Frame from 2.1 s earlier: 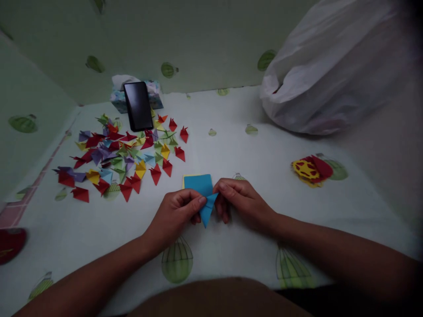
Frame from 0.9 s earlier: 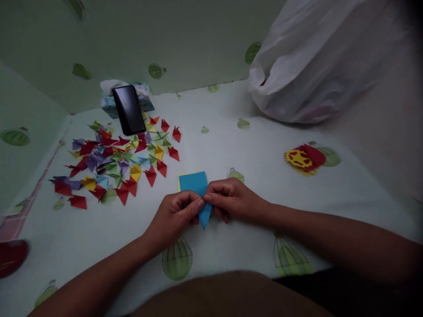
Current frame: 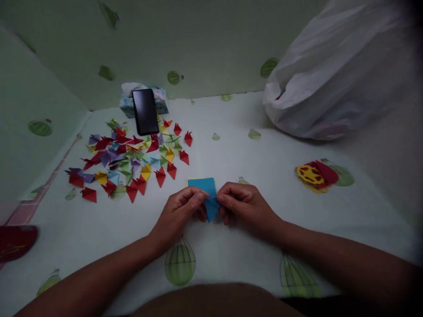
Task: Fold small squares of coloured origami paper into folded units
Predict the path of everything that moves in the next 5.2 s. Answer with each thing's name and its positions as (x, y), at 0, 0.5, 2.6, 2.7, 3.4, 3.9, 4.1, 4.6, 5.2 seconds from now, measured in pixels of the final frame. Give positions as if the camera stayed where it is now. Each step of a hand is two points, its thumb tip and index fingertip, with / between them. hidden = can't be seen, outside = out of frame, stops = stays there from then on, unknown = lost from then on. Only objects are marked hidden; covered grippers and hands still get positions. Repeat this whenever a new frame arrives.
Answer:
folded blue origami paper: (211, 207) (210, 207) (216, 217) (216, 218) (218, 219) (207, 210) (205, 201) (207, 201) (209, 202)
left hand: (206, 193)/(209, 202) (207, 198)/(209, 208) (212, 220)/(216, 222) (213, 218)/(215, 221) (215, 216)/(209, 219) (208, 199)/(203, 209) (203, 191)/(199, 202) (207, 194)/(202, 204) (208, 194)/(204, 208)
right hand: (215, 196)/(223, 208) (214, 196)/(221, 206) (222, 223)/(216, 227) (221, 219)/(219, 225) (214, 201)/(224, 215) (211, 204)/(219, 211) (212, 201)/(218, 210) (212, 205)/(218, 209) (213, 210)/(221, 212)

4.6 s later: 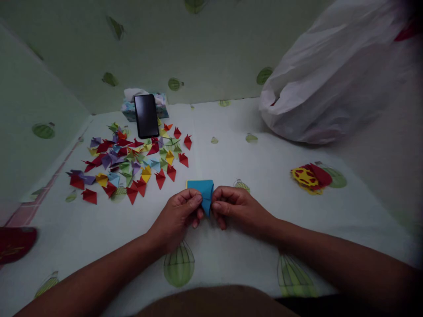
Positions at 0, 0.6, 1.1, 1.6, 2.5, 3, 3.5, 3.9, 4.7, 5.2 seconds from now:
folded blue origami paper: (206, 202) (208, 202) (208, 203) (210, 203) (210, 203) (212, 210) (217, 213) (215, 211) (218, 212) (217, 214)
left hand: (206, 195)/(202, 205) (207, 195)/(203, 209) (208, 196)/(204, 207) (206, 198)/(203, 206) (209, 211)/(212, 198) (201, 210)/(210, 211) (209, 214)/(207, 201) (208, 201)/(209, 204) (211, 205)/(209, 210) (212, 206)/(209, 211)
right hand: (211, 205)/(217, 209) (212, 210)/(220, 213) (211, 210)/(220, 213) (212, 211)/(216, 211) (220, 206)/(221, 211) (221, 211)/(216, 209) (223, 210)/(219, 216) (224, 207)/(214, 212) (222, 209)/(215, 206) (220, 211)/(211, 211)

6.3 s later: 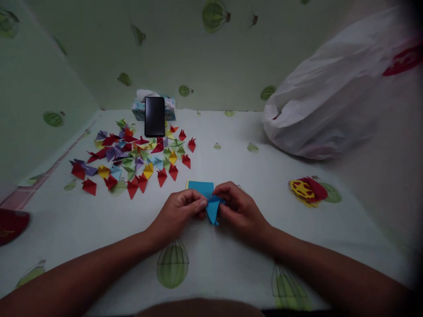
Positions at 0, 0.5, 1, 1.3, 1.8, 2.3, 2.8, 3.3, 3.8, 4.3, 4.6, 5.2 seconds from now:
folded blue origami paper: (213, 209) (215, 205) (215, 203) (213, 198) (211, 197) (210, 198) (212, 200) (213, 205) (208, 211) (208, 212) (208, 214) (209, 216)
left hand: (209, 201)/(207, 208) (209, 202)/(208, 201) (210, 203)/(206, 204) (208, 199)/(202, 198) (212, 206)/(205, 189) (208, 206)/(208, 207) (205, 207)/(214, 204) (204, 204)/(215, 206) (211, 204)/(206, 202) (211, 202)/(209, 206) (212, 204)/(207, 210) (208, 208)/(207, 214)
right hand: (218, 206)/(214, 198) (217, 202)/(215, 195) (216, 202)/(215, 190) (224, 198)/(221, 184) (218, 203)/(218, 190) (215, 204)/(216, 199) (218, 197)/(215, 204) (215, 202)/(217, 207) (213, 206)/(215, 211) (213, 207)/(216, 211) (212, 209)/(216, 213) (211, 212)/(217, 217)

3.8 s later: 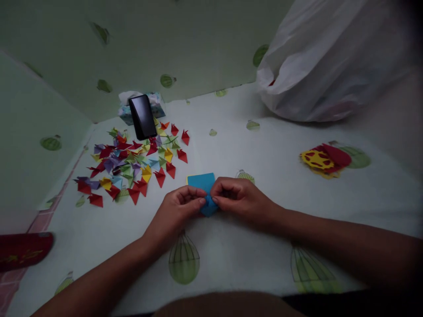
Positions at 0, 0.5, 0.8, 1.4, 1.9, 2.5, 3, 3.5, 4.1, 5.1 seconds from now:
left hand: (210, 198)/(206, 196) (208, 196)/(209, 200) (210, 198)/(207, 204) stops

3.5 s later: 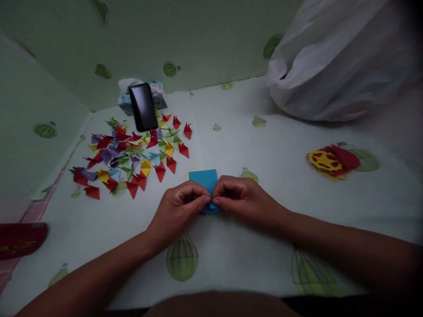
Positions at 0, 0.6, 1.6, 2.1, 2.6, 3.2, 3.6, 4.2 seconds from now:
folded blue origami paper: (211, 205) (211, 207) (212, 207) (213, 212) (207, 199) stops
left hand: (211, 198)/(211, 202) (212, 199)/(212, 201) (212, 200)/(211, 203) (209, 199)/(211, 205) (203, 190)/(202, 195) (205, 192)/(203, 195) (204, 190)/(202, 192) (202, 191)/(204, 193)
right hand: (213, 201)/(219, 206) (214, 201)/(221, 205) (214, 202)/(220, 206) (210, 209)/(214, 209) (212, 207)/(211, 199) (213, 205)/(205, 211) (213, 205)/(206, 210) (212, 207)/(208, 210)

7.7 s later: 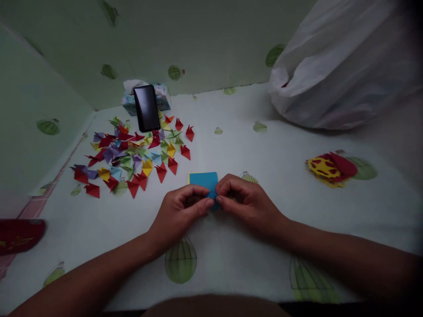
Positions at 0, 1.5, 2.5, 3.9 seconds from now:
right hand: (217, 198)/(224, 204) (216, 200)/(213, 200) (215, 196)/(215, 199) (206, 211)/(218, 211)

